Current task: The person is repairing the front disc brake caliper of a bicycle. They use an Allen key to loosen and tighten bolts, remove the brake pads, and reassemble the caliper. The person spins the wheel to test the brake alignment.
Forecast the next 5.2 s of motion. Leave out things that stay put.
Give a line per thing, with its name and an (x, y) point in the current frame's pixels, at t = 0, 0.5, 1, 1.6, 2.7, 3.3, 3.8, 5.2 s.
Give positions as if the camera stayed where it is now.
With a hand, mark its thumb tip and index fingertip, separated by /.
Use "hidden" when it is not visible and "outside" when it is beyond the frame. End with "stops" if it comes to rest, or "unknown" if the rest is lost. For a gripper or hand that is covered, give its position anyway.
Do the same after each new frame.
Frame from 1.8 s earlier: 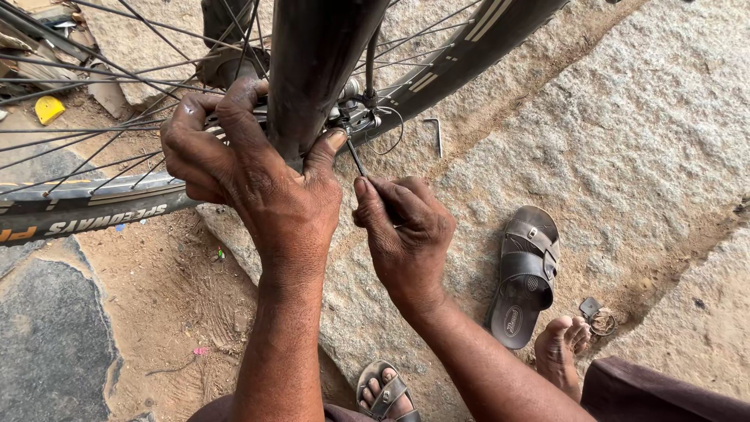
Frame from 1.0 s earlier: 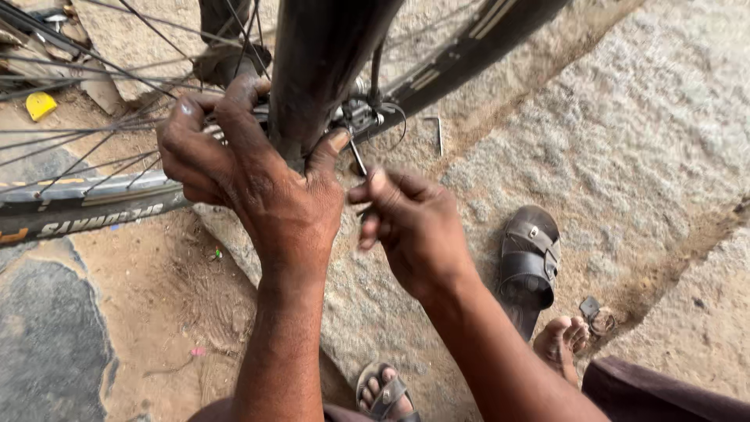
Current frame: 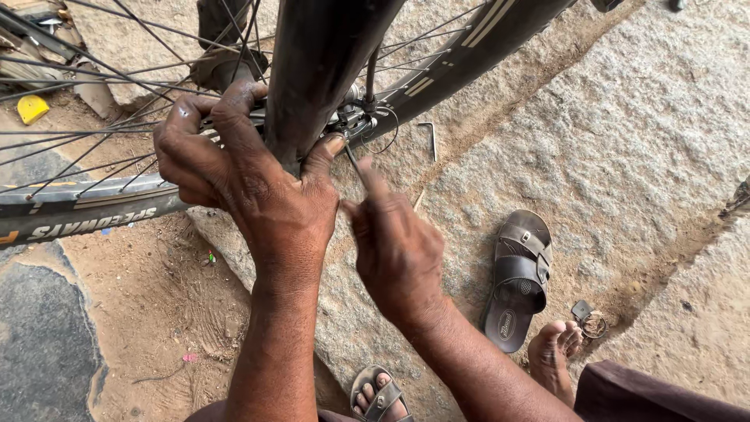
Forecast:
black brake caliper arm: (357, 123) (357, 123) (357, 123) (357, 123) (357, 123) hidden hidden (346, 137)
bicycle with black fork: (291, 96) (288, 97) (290, 99) (287, 96) (275, 107) (255, 112) stops
left hand: (338, 125)/(262, 94) (331, 121)/(255, 94) (324, 125)/(260, 102) (319, 114)/(253, 93) (278, 131)/(196, 97) (283, 159)/(310, 173) (267, 147)/(292, 148) (268, 160)/(284, 154)
right hand: (349, 208)/(368, 165) (356, 203)/(367, 160) (336, 214)/(353, 170) (365, 181)/(341, 206) (295, 167)/(294, 165) (289, 169)/(290, 168) (280, 171)/(277, 158) (357, 163)/(338, 173)

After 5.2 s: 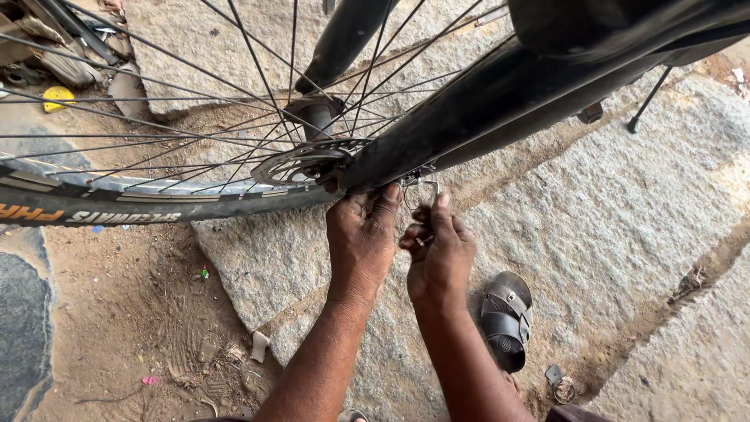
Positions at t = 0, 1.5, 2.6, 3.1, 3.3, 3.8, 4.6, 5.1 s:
left hand: (395, 184)/(400, 182) (434, 192)/(433, 197) (434, 177)/(439, 186) (440, 184)/(445, 186) (441, 188)/(443, 190) (440, 197)/(443, 200) (428, 194)/(428, 194) (419, 190)/(425, 198)
right hand: (448, 199)/(427, 205) (447, 198)/(423, 190) (430, 202)/(419, 196) (475, 176)/(464, 170) (453, 188)/(442, 193) (457, 206)/(441, 207) (467, 186)/(456, 182) (460, 189)/(454, 187)

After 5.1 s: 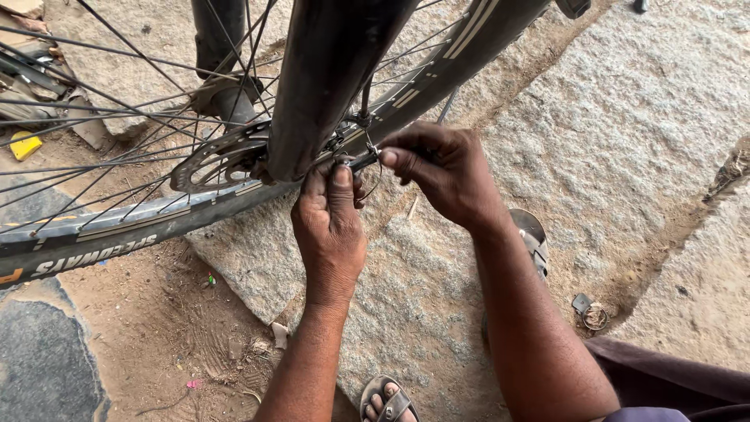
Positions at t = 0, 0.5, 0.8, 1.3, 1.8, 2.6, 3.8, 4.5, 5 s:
long Allen key: (446, 108) (445, 112) (449, 116) (449, 121) (459, 71) hidden hidden hidden hidden
black brake caliper arm: (362, 159) (354, 162) (361, 163) (357, 165) (349, 148) (352, 140) (354, 148) (347, 155) (347, 154)
left hand: (342, 168)/(359, 173) (328, 165)/(353, 183) (336, 172)/(349, 177) (346, 183)/(344, 164) (338, 170)/(351, 168) (340, 159)/(353, 161) (316, 156)/(341, 154) (318, 152)/(328, 140) (314, 154)/(333, 151)
right hand: (386, 156)/(385, 154) (376, 164)/(385, 157) (385, 158)/(383, 154) (390, 139)/(383, 127) (341, 99)/(353, 99) (360, 147)/(353, 123) (357, 158)/(353, 132) (361, 146)/(350, 131) (363, 146)/(353, 134)

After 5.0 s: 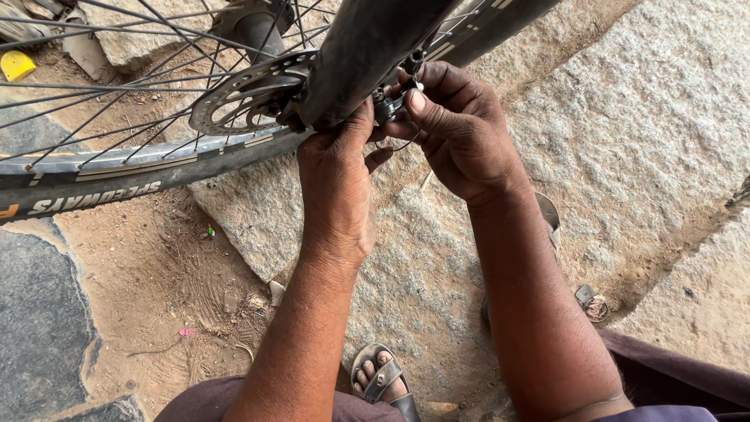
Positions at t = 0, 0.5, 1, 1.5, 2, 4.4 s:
black brake caliper arm: (396, 103) (403, 83) (415, 105) (424, 104) (418, 104) (341, 71)
bicycle with black fork: (305, 77) (305, 77) (316, 80) (319, 84) (315, 82) hidden
left hand: (362, 96)/(378, 98) (384, 104)/(395, 107) (396, 107)/(400, 114) (408, 101)/(403, 93) (400, 108)/(410, 108) unknown
right hand: (416, 95)/(406, 79) (417, 90)/(409, 72) (430, 88)/(410, 77) (439, 91)/(417, 75) (433, 87)/(414, 67) (353, 77)/(340, 69)

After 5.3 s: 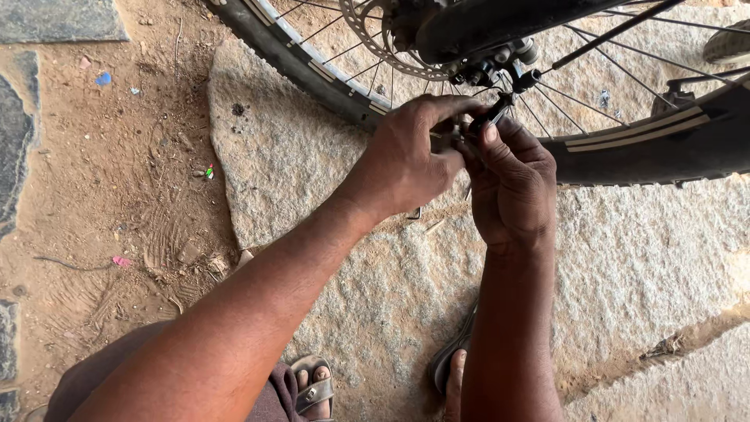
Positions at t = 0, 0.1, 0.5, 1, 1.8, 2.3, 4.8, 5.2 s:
black brake caliper arm: (492, 115) (492, 113) (480, 105) (480, 100) (470, 129) (450, 119) stops
loose dark sandal: (452, 354) (452, 354) (452, 354) (452, 354) (452, 354) (452, 354) (500, 295) (479, 310)
left hand: (457, 151)/(474, 110) (466, 158)/(475, 110) (477, 129)/(459, 110) (474, 100)/(461, 116) (456, 150)/(453, 168) (453, 152)/(447, 161) (434, 227)/(420, 228) (423, 225)/(408, 226)
right hand: (493, 129)/(482, 111) (491, 127)/(482, 110) (453, 151)/(451, 134) (473, 162)/(473, 151) (479, 197)/(473, 180) (442, 219)/(439, 204) (509, 326)/(522, 303) (584, 322)/(593, 329)

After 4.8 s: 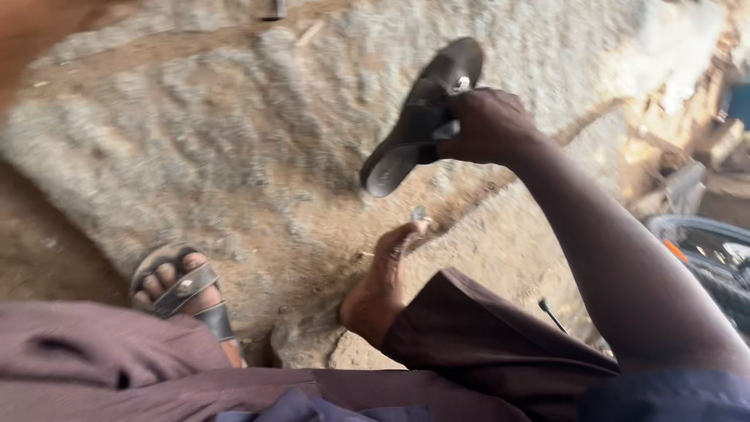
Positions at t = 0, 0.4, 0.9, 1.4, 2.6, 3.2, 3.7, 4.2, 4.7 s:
loose dark sandal: (424, 115) (399, 141) stops
left hand: outside/(293, 1) outside outside outside outside outside outside outside outside
right hand: (430, 155)/(442, 127) (496, 140)/(503, 145) (496, 176)/(494, 178) (403, 70)/(403, 53) outside outside outside outside outside

